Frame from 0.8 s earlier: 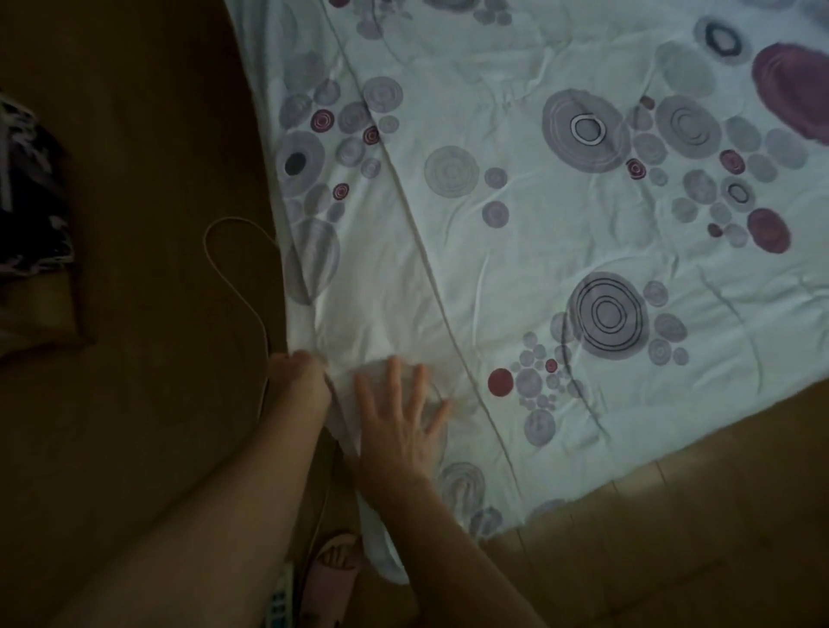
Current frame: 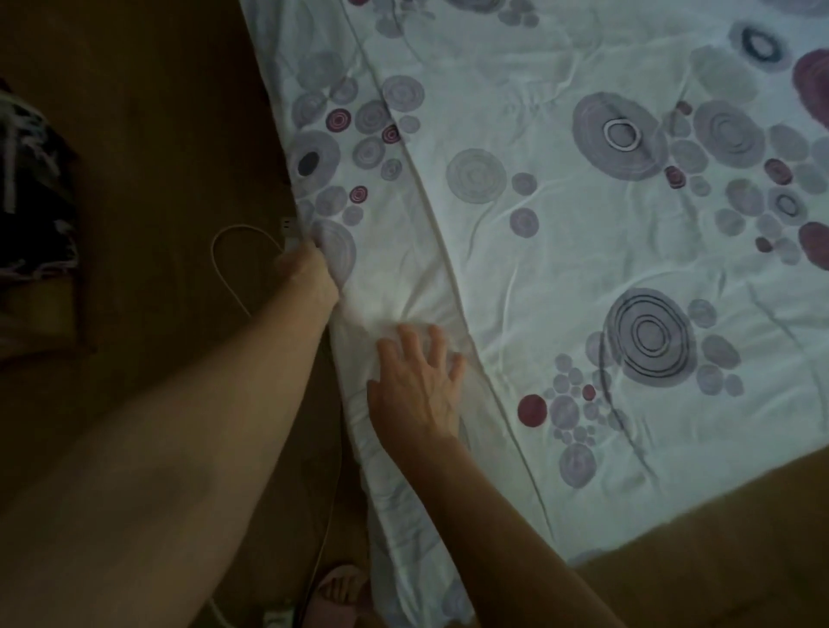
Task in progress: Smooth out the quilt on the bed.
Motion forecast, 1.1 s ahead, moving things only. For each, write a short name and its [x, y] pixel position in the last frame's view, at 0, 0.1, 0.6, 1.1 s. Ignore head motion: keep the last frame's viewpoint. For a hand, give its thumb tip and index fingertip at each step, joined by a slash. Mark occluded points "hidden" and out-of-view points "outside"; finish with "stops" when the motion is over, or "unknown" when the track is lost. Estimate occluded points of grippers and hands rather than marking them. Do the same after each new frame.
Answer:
white quilt with purple circle pattern: [570, 253] [566, 249] [556, 243] [566, 240]
left hand: [307, 248]/[310, 253] [314, 233]/[316, 240] [348, 208]/[326, 174] [459, 299]/[436, 237]
right hand: [371, 373]/[381, 336] [352, 361]/[360, 326] [364, 312]/[386, 242] [413, 396]/[456, 325]

